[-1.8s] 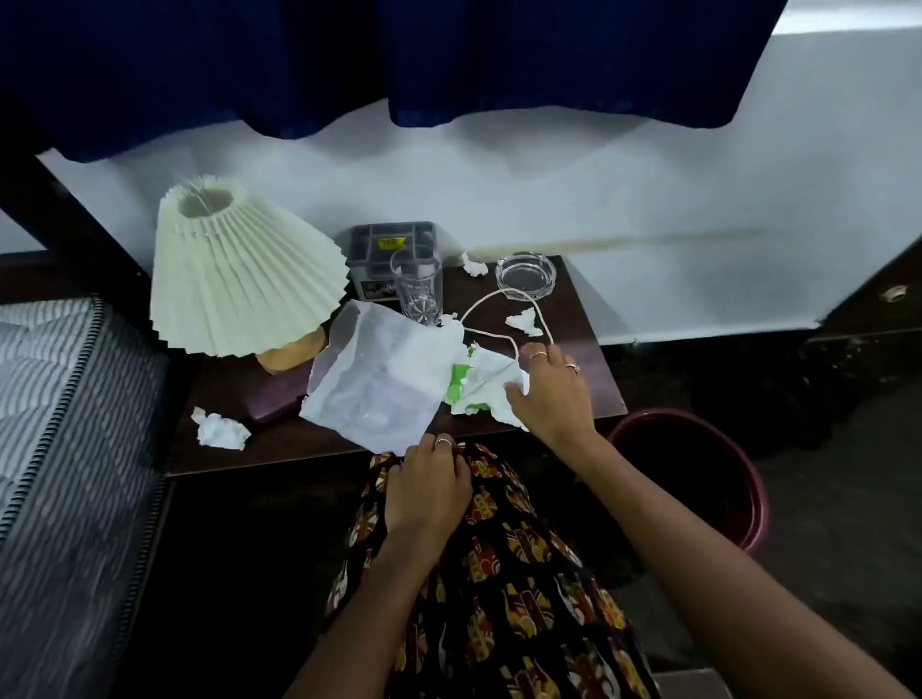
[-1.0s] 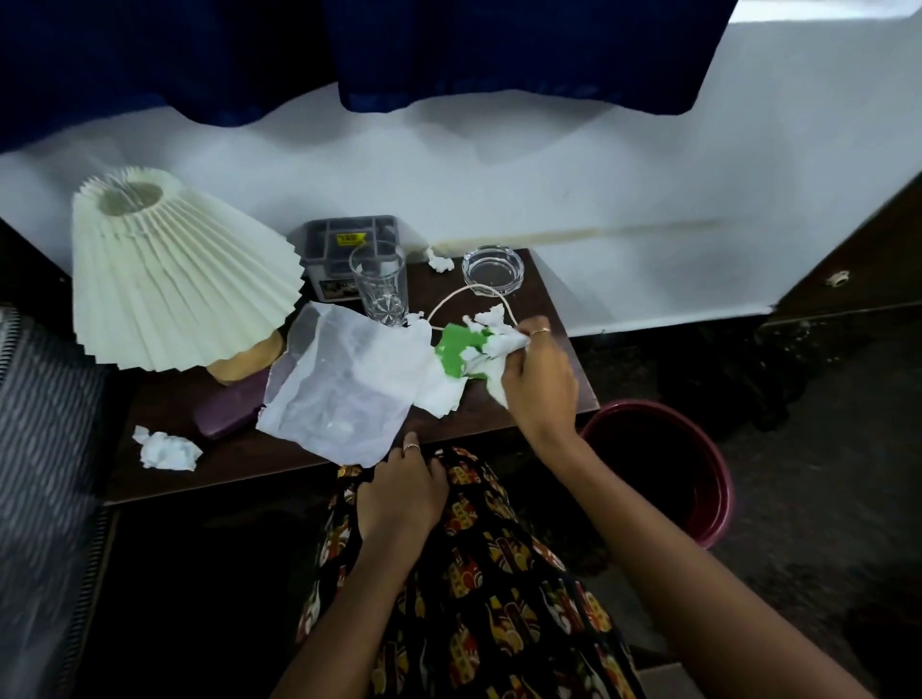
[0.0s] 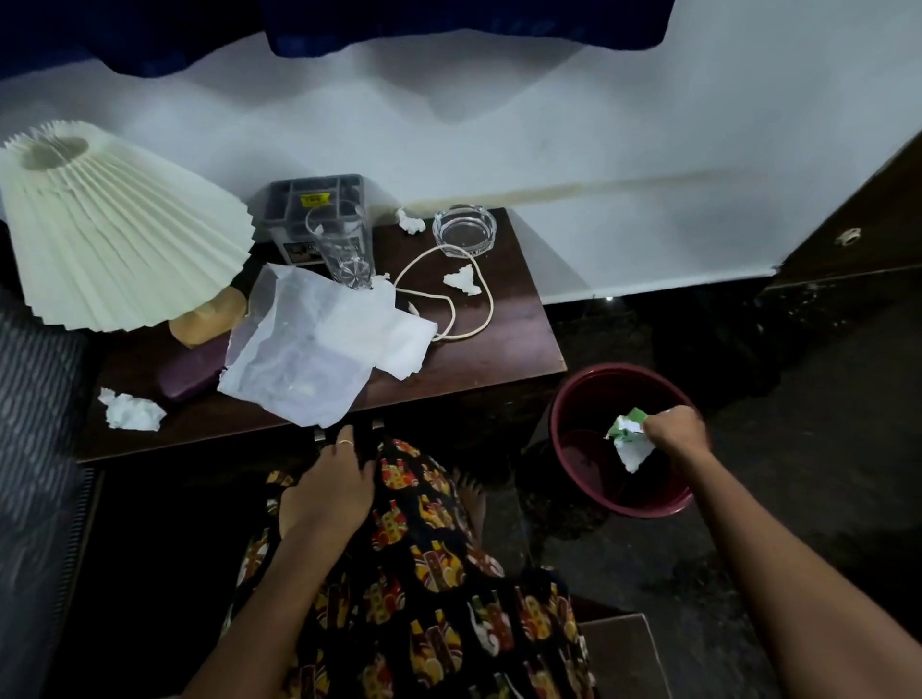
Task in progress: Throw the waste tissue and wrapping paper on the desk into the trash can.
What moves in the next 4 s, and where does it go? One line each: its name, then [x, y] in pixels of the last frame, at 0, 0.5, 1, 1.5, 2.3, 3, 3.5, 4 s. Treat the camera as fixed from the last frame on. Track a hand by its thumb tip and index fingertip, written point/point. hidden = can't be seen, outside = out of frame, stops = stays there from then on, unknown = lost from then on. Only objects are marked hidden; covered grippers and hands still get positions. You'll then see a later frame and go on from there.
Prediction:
green and white wrapper: [631, 438] [577, 454] [577, 454] [577, 454] [577, 454] [577, 454] hidden hidden
translucent white wrapping paper: [300, 344] [300, 344] [300, 344] [295, 348] [538, 287] [649, 431] [581, 452] [581, 452]
left hand: [371, 449]/[346, 414] [320, 468]/[295, 453] [313, 466]/[274, 435] [318, 463]/[280, 431] [316, 464]/[278, 414] [324, 458]/[287, 408] [330, 446]/[291, 406] [323, 435]/[297, 404]
right hand: [647, 423]/[646, 435] [586, 362]/[582, 358] [360, 421]/[332, 356] [358, 390]/[314, 382] [592, 336]/[567, 332] [659, 448]/[653, 438] [566, 347]/[563, 328] [378, 295]/[390, 254]

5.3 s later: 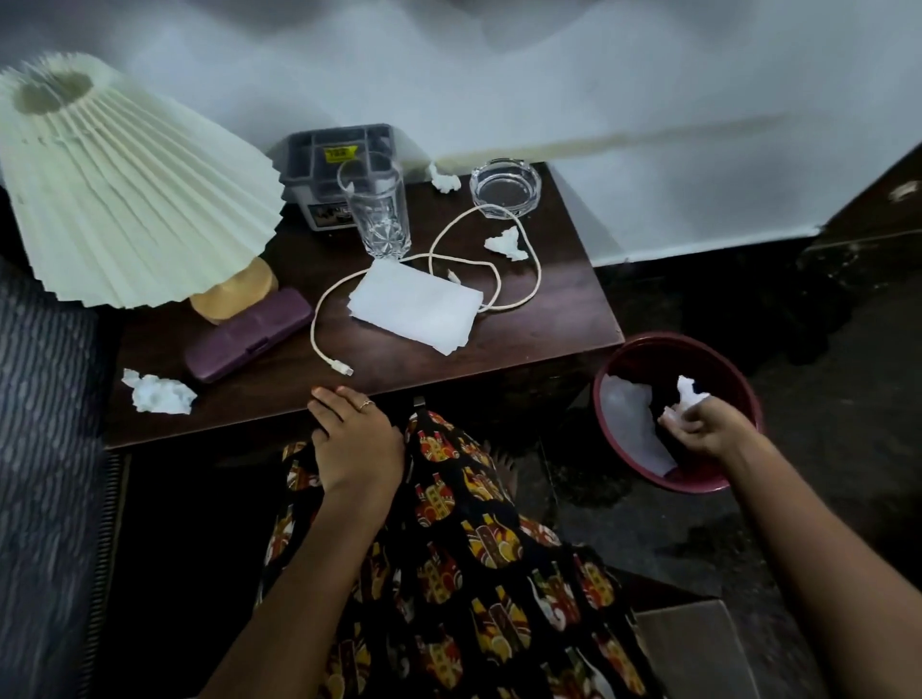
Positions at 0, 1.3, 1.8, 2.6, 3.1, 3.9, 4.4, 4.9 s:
crumpled white tissue: [686, 398] [636, 435] stops
crumpled white tissue: [506, 244] hidden [567, 236] [679, 429] [633, 419] stops
crumpled white tissue: [444, 179] [444, 179] [444, 179] [444, 179] [444, 179] [444, 179] [437, 171] [541, 224]
left hand: [394, 421]/[337, 387] [379, 417]/[336, 387] [375, 417]/[333, 388] [386, 419]/[336, 385] [394, 417]/[337, 385] [380, 396]/[343, 392] [382, 395]/[346, 395] [381, 404]/[339, 384]
right hand: [692, 426]/[686, 402] [508, 264]/[488, 234] [569, 243]/[550, 226] [694, 416]/[684, 425] [665, 304]/[658, 292] [427, 185]/[417, 161] [446, 183]/[440, 168] [535, 226]/[522, 216]

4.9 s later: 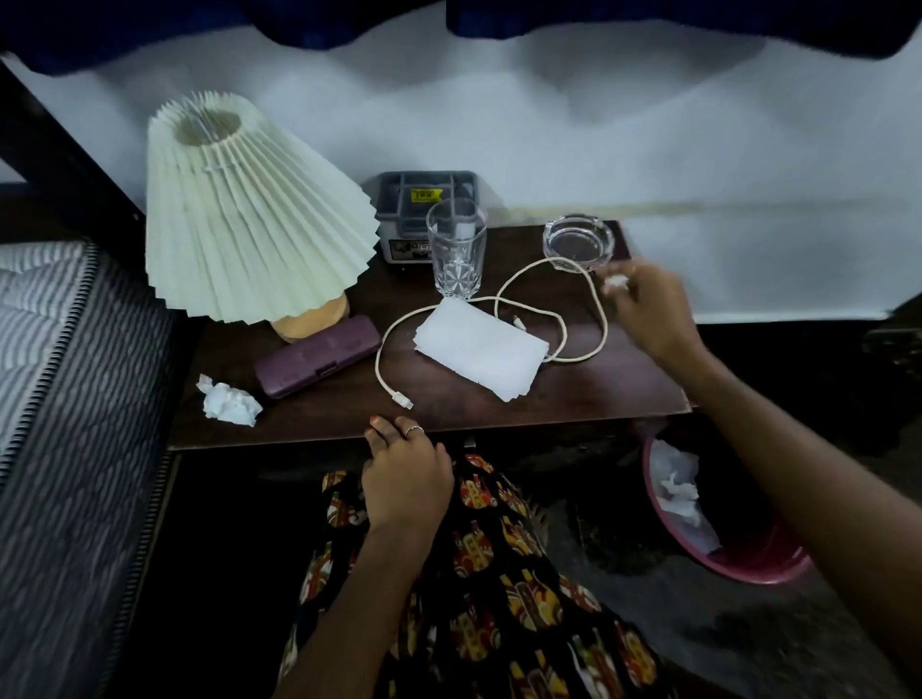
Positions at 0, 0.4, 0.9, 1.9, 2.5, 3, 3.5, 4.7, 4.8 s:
crumpled white tissue: [617, 282] [761, 447] [758, 502] hidden hidden hidden hidden hidden hidden
larger crumpled white tissue: [229, 402] [229, 402] [229, 402] [229, 402] [229, 402] [238, 418] [630, 417] [715, 493] [715, 493]
left hand: [438, 442]/[397, 415] [429, 459]/[395, 415] [427, 451]/[394, 414] [357, 471]/[324, 429] [350, 470]/[325, 426] [349, 465]/[323, 431] [379, 460]/[354, 419] [388, 431]/[368, 419] [391, 425]/[371, 421]
right hand: [613, 285]/[600, 274] [767, 456]/[752, 444] [792, 487]/[766, 495] [364, 405]/[349, 407] [242, 409]/[197, 389] [258, 405]/[230, 415] [637, 422]/[628, 400] [741, 437]/[747, 426] [751, 417]/[756, 402]

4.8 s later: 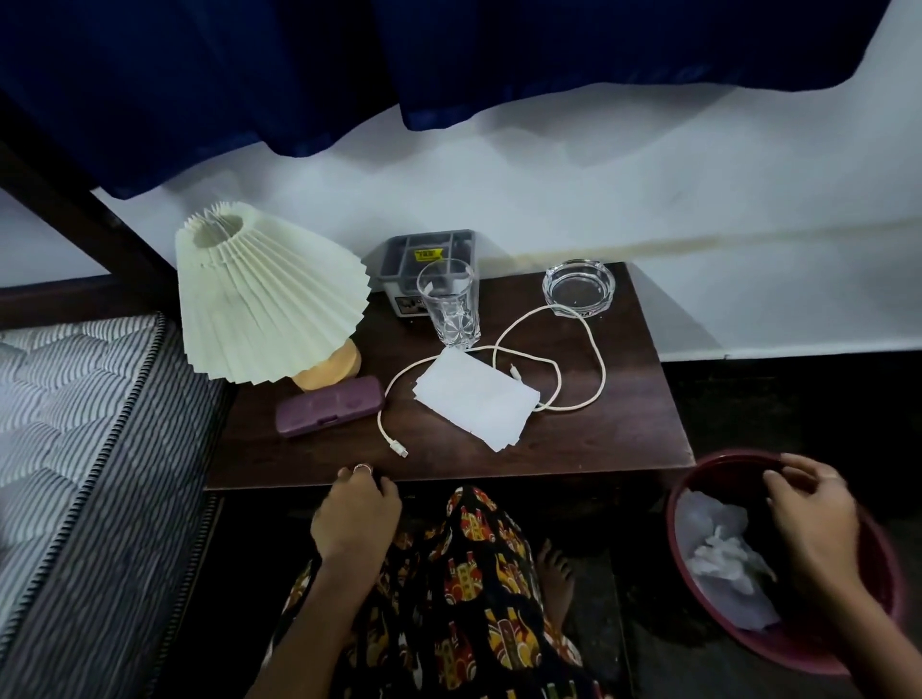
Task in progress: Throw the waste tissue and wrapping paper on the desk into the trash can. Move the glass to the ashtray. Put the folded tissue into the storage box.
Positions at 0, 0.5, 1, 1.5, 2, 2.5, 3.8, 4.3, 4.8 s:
clear drinking glass: [451, 304] [451, 304] [451, 304] [450, 302] [546, 235] [585, 250] [577, 256] stops
folded white tissue: [477, 398] [477, 398] [477, 398] [477, 398] [477, 398] [477, 398] [477, 398] [468, 400] [455, 406]
left hand: [381, 473]/[368, 468] [391, 454]/[372, 467] [410, 454]/[392, 461] [427, 458]/[385, 461] [429, 461]/[384, 469] [430, 466]/[377, 488] [431, 457]/[378, 481] [427, 460]/[367, 470] [413, 420]/[382, 393]
right hand: [769, 472]/[779, 455] [554, 407]/[546, 384] [429, 309]/[453, 265] [426, 313]/[456, 317] [521, 241]/[551, 245] [558, 247]/[586, 256] [499, 354]/[509, 334] [474, 395]/[492, 374] [465, 389]/[465, 370]

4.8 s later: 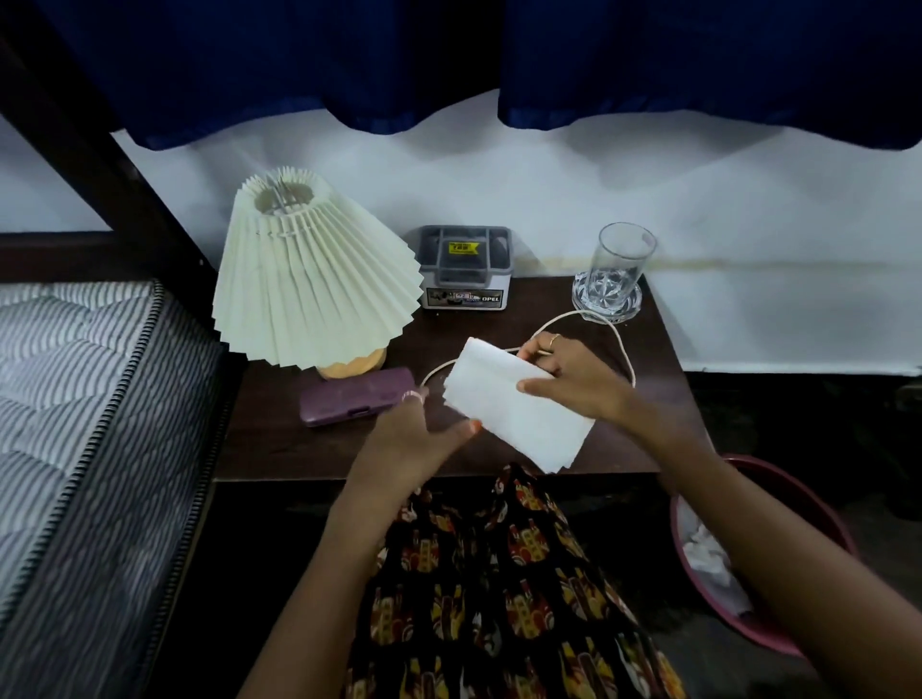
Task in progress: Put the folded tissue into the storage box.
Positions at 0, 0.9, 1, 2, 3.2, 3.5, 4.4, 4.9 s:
folded white tissue: [519, 405] [515, 439] [516, 438] [528, 402] [517, 221] [535, 239] stops
grey storage box: [465, 267] [465, 267] [465, 267] [465, 267] [465, 267] [465, 267] [476, 275] [488, 282]
left hand: [477, 417]/[430, 387] [469, 440]/[468, 415] [465, 438]/[468, 417] [496, 418]/[481, 390] [478, 412]/[475, 405] [479, 412]/[476, 404] [480, 419]/[480, 411] [481, 422]/[482, 415]
right hand: [520, 388]/[521, 369] [554, 442]/[534, 417] [555, 436]/[542, 412] [536, 396]/[534, 385] [500, 229]/[529, 206] [470, 261]/[469, 224] [500, 301]/[477, 288] [510, 312]/[488, 297]

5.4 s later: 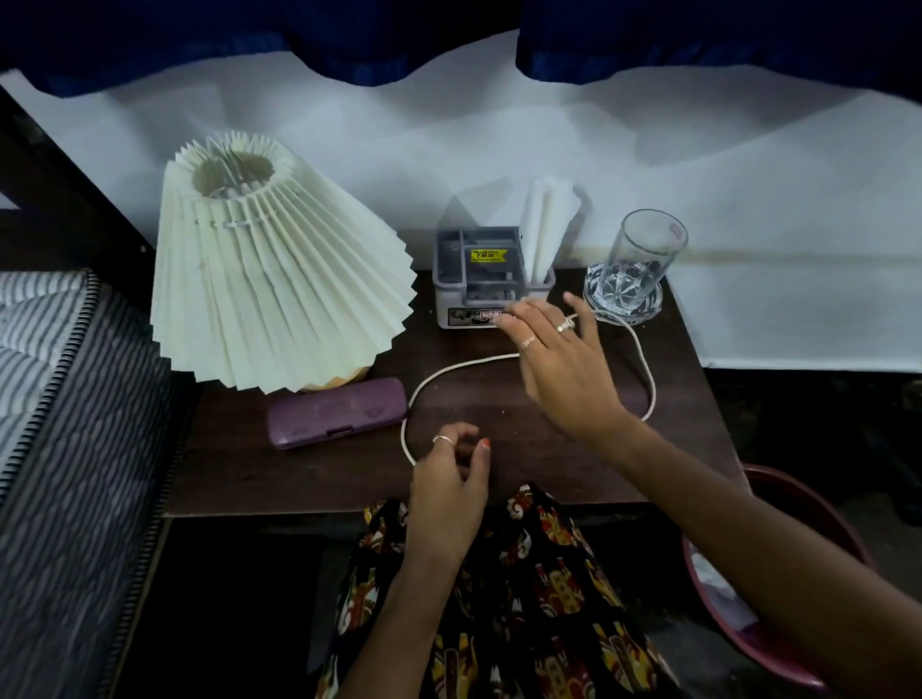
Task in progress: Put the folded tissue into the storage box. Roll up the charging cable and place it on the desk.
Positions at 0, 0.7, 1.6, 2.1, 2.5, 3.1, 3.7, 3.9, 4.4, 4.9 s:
white charging cable: [511, 356] [511, 356] [511, 356] [511, 356] [511, 356] [571, 377] [848, 593] hidden outside outside
left hand: [483, 439]/[481, 430] [476, 445]/[474, 433] [550, 499]/[547, 431] [535, 484]/[558, 429] [537, 483]/[558, 428] [540, 481]/[548, 426] [492, 452]/[471, 432] [539, 491]/[499, 426] [592, 458]/[583, 468] [517, 445]/[484, 443]
right hand: [532, 345]/[505, 317] [553, 442]/[534, 423] [581, 440]/[590, 414] [576, 451]/[587, 414] [576, 454]/[585, 415] [607, 440]/[604, 436] outside outside unknown

